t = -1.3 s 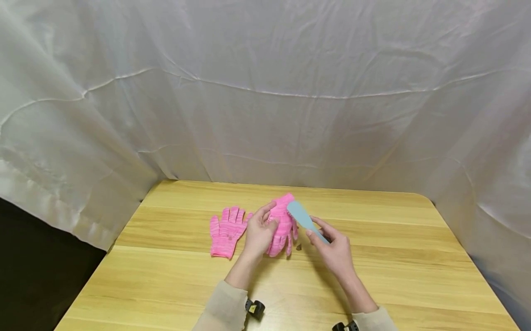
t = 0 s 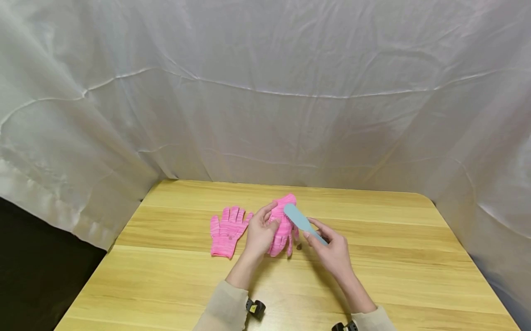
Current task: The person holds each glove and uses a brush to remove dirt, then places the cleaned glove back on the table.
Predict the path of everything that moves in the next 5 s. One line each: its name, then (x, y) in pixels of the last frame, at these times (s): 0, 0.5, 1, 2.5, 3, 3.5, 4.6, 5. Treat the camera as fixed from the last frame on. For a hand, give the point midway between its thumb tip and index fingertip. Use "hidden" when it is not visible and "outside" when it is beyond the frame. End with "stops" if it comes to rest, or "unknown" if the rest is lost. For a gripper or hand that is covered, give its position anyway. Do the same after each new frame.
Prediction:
light blue brush: (304, 224) (305, 224) (306, 224) (309, 222) (314, 219) (304, 224) stops

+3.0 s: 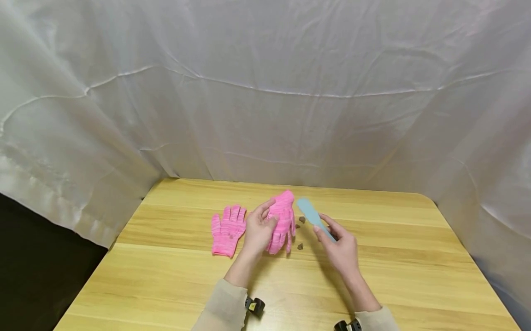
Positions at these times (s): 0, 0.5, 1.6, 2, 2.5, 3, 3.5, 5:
light blue brush: (315, 219) (306, 224) (309, 222) (309, 222) (311, 222) (308, 220) (306, 222) (313, 220)

